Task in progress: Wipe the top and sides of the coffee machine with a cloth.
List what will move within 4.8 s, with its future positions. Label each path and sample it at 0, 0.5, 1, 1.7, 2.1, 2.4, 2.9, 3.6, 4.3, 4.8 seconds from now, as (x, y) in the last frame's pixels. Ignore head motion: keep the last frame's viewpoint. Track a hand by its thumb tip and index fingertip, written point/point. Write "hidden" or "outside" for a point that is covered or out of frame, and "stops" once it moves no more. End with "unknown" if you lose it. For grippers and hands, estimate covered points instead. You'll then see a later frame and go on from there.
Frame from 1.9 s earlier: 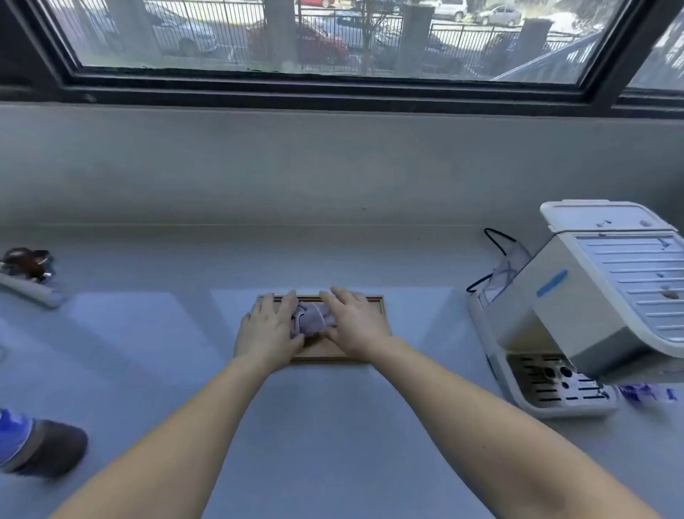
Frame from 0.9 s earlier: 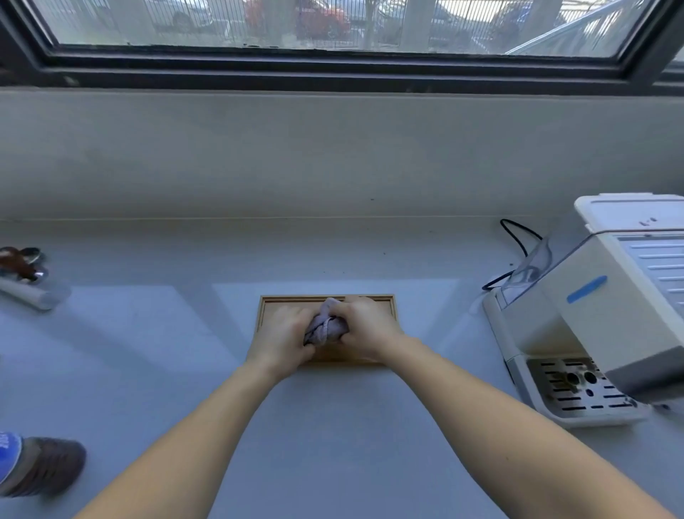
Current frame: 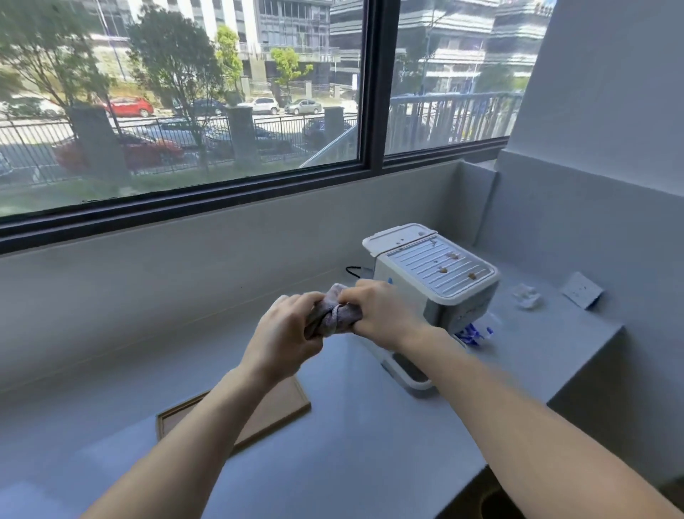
gray-purple cloth: (332, 315) (455, 261) (501, 272) (475, 270) (471, 284) (470, 289) (472, 260) (468, 257) (462, 269) (445, 264)
left hand: (314, 334)/(323, 303) (444, 283)/(440, 243) (493, 283)/(486, 264) (424, 273)/(417, 263) (417, 275)/(413, 265) (416, 276)/(412, 264) (464, 287)/(424, 264) (452, 287)/(426, 277) stops
right hand: (342, 321)/(338, 307) (477, 270)/(459, 252) (516, 280)/(493, 263) (476, 269)/(470, 261) (462, 282)/(467, 265) (470, 284)/(468, 271) (475, 259)/(476, 260) (464, 256)/(468, 260) (468, 276)/(451, 263) (445, 269)/(433, 250)

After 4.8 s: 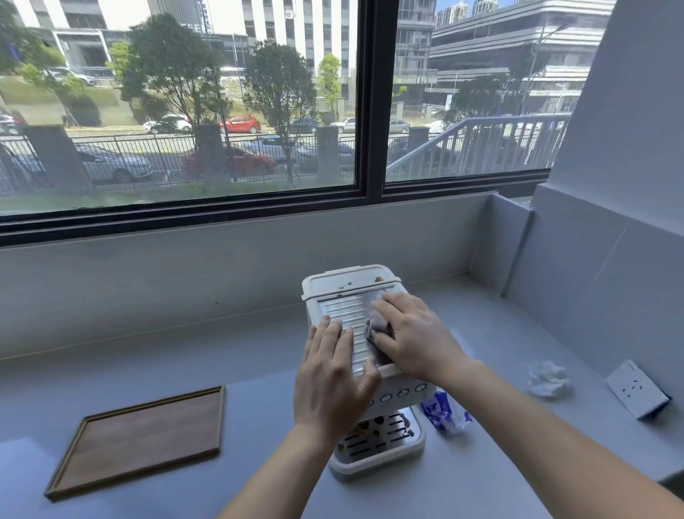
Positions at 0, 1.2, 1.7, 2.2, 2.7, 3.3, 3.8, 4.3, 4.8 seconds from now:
gray-purple cloth: (377, 325) (387, 295) (372, 296) (386, 309) (373, 297) (382, 273) (380, 281) (343, 270) (350, 273)
left hand: (367, 360)/(348, 336) (368, 360)/(347, 338) (366, 349)/(352, 344) (379, 338)/(356, 315) (379, 339)/(350, 301) (380, 339)/(351, 301) (381, 340)/(351, 301) (378, 340)/(353, 315) (375, 342)/(355, 319)
right hand: (373, 331)/(371, 304) (384, 296)/(396, 294) (369, 301)/(374, 294) (381, 316)/(385, 296) (378, 303)/(377, 293) (382, 278)/(384, 283) (384, 289)/(377, 291) (343, 274)/(347, 279) (349, 276)/(356, 274)

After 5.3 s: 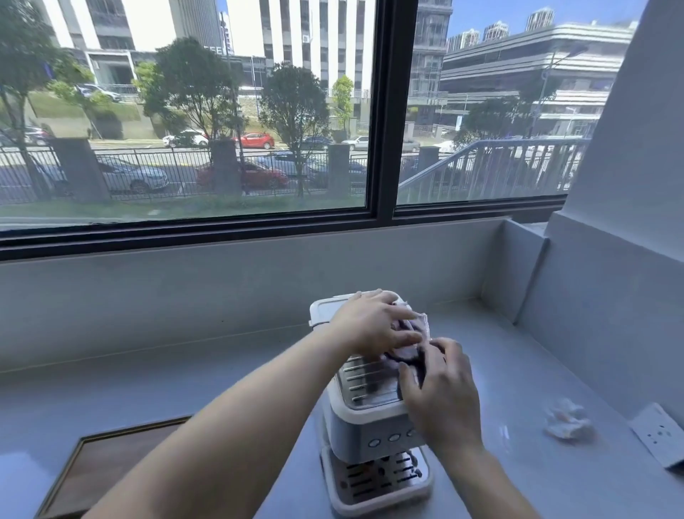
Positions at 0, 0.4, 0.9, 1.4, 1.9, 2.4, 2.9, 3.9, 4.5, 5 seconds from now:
gray-purple cloth: (409, 340) (362, 318) (354, 337) (372, 372) (323, 366) (366, 403) (490, 407) (451, 368) (477, 486) (443, 513)
left hand: (415, 332)/(417, 312) (359, 311)/(362, 301) (348, 339)/(359, 325) (369, 383)/(375, 366) (311, 366)/(315, 344) (366, 420)/(355, 394) (488, 431)/(494, 390) (409, 389)/(388, 359) (360, 463)/(339, 413) (365, 514)/(326, 472)
right hand: (403, 372)/(415, 356) (407, 362)/(422, 337) (410, 363)/(421, 336) (410, 362)/(420, 338) (416, 363)/(420, 347) (419, 355)/(417, 336) (519, 396)/(460, 385) (447, 351)/(434, 354) (468, 458)/(468, 476) (441, 513)/outside

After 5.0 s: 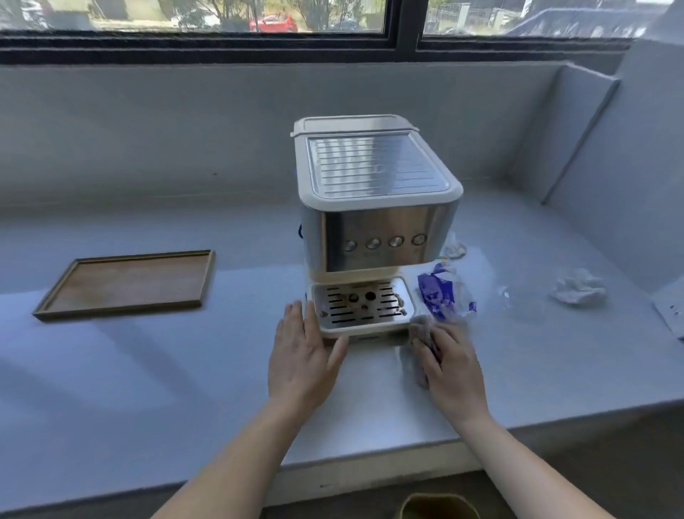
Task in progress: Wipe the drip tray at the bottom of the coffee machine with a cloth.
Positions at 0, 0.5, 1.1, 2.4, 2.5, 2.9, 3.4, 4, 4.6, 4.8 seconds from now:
gray-purple cloth: (422, 342) (415, 311) (384, 303) (377, 299) (374, 293) (372, 280) (348, 300) (360, 311) (357, 306) (350, 307)
right hand: (420, 342)/(420, 348) (415, 310)/(416, 318) (395, 312)/(391, 301) (380, 305)/(378, 289) (382, 294)/(382, 287) (377, 282)/(384, 289) (358, 304)/(347, 303) (373, 311)/(358, 306) (358, 306)/(354, 308) (349, 306)/(349, 306)

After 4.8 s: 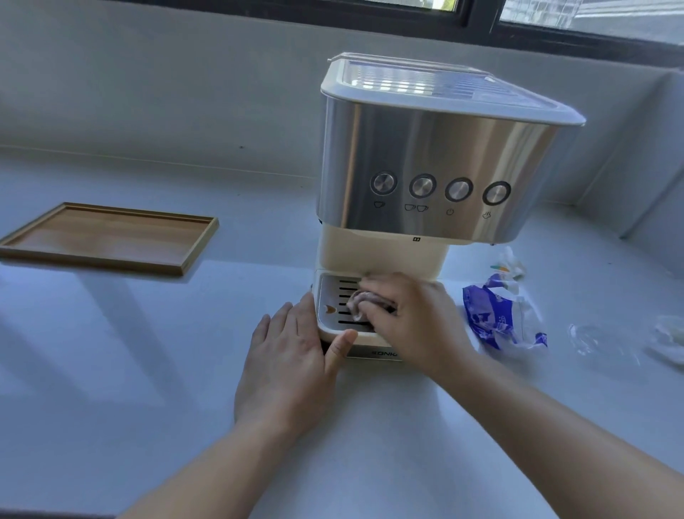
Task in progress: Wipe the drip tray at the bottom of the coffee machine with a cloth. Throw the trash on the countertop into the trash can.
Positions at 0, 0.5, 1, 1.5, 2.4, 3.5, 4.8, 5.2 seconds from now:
gray-purple cloth: (367, 304) (390, 294) (361, 304) (365, 305) (329, 298) (256, 390) (124, 348) (70, 348)
left hand: (347, 331)/(312, 291) (344, 329)/(312, 293) (345, 330)/(309, 289) (338, 342)/(296, 272) (315, 318)/(323, 299) (222, 437)/(229, 355) (28, 366)/(79, 288) (91, 353)/(130, 256)
right hand: (366, 302)/(366, 304) (393, 294)/(387, 295) (358, 303)/(354, 307) (422, 286)/(416, 266) (432, 317)/(428, 293) (231, 489)/(244, 321) (95, 362)/(132, 304) (145, 358)/(195, 289)

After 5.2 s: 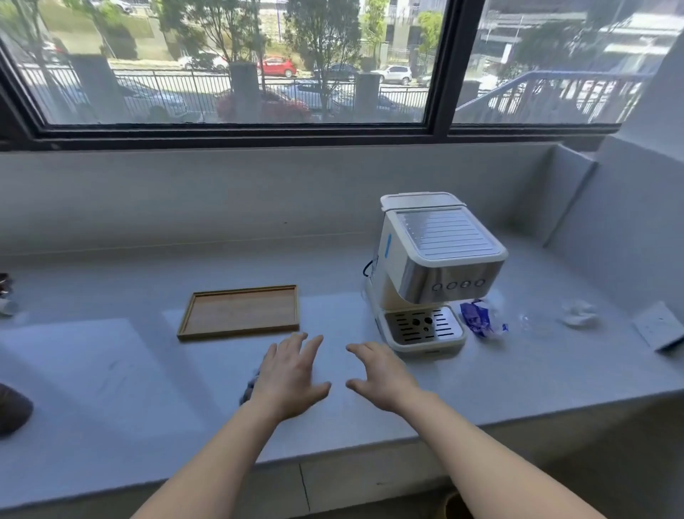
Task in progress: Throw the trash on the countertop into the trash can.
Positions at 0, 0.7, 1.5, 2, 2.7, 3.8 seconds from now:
clear plastic lid: (530, 322) (530, 322) (530, 322) (530, 322) (534, 325) (535, 391)
large crumpled white tissue: (578, 314) (578, 314) (578, 314) (578, 314) (561, 319) (552, 379)
left hand: (329, 380)/(319, 333) (498, 396)/(485, 347) (546, 348)/(535, 323) (556, 336)/(548, 322) (556, 331)/(527, 304) (569, 412)/(531, 368)
right hand: (347, 377)/(348, 342) (532, 393)/(533, 358) (600, 360)/(600, 340) (598, 335)/(594, 320) (578, 319)/(568, 295) (571, 375)/(559, 371)

